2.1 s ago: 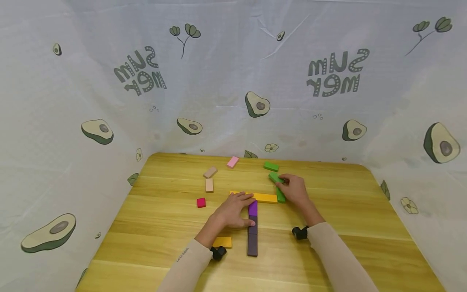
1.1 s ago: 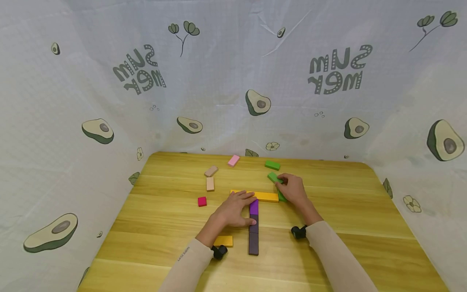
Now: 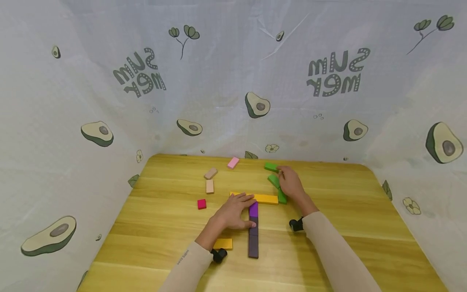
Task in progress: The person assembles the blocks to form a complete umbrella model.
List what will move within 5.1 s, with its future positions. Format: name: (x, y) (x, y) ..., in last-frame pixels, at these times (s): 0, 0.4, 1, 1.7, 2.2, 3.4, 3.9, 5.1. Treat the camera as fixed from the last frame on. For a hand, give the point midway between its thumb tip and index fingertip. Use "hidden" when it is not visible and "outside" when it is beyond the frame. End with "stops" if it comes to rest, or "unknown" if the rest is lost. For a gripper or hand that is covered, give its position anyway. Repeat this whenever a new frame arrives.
green block: (271, 167) (273, 167) (277, 172) (274, 169) (263, 171) stops
right hand: (287, 171) (287, 172) (290, 174) (286, 170) (274, 173) (274, 175) (276, 175) (280, 187)

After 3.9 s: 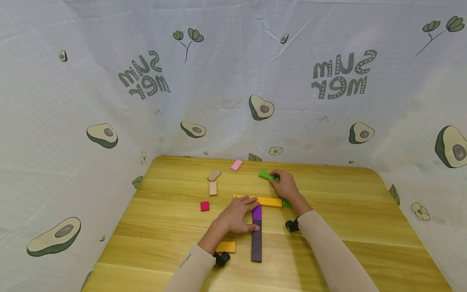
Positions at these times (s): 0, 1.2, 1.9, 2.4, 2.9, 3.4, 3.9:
right hand: (279, 178) (284, 190) stops

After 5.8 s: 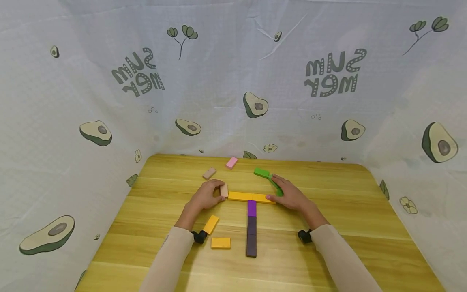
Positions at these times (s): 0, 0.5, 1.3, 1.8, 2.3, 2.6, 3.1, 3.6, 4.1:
beige wooden block: (209, 174) (209, 174) (209, 174) (209, 173) (212, 175) (217, 174) (228, 174) (232, 177) (232, 178)
left hand: (233, 191) (233, 191) (221, 176) (217, 174) (220, 176) (225, 176) (236, 176) stops

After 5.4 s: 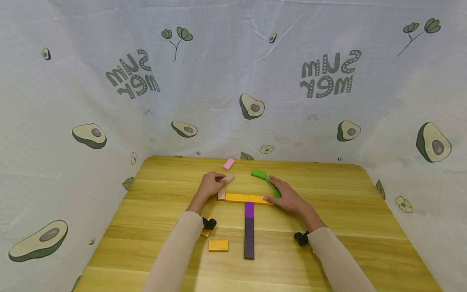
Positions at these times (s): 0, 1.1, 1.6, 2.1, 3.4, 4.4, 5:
pink block: (229, 164) (229, 164) (229, 163) (227, 164) (240, 169) (241, 174) (241, 174)
left hand: (235, 179) (234, 175) (233, 166) (234, 168) (247, 171) (248, 175) (248, 176)

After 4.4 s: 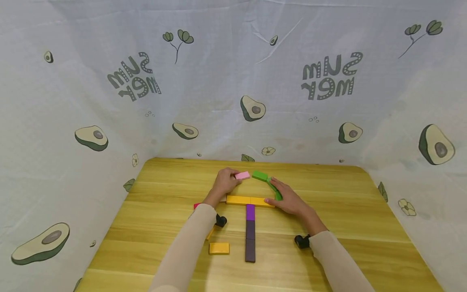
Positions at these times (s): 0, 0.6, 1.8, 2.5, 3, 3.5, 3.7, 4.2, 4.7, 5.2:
left hand: (249, 177) (249, 177) (256, 191) stops

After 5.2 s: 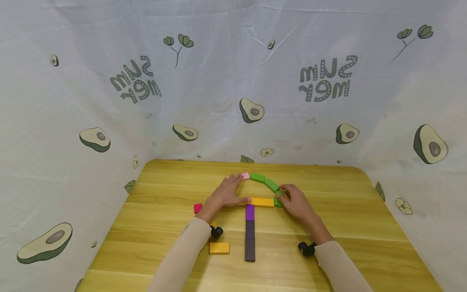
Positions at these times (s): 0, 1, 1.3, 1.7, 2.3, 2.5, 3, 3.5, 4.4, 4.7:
yellow block: (219, 248) (219, 248) (219, 248) (219, 248) (219, 247) (221, 249) (229, 263) (234, 265) stops
left hand: (255, 189) (238, 217) (238, 234) (238, 247) (234, 252) (236, 252) (245, 268) (250, 270) stops
right hand: (287, 192) (268, 219) (260, 230) stops

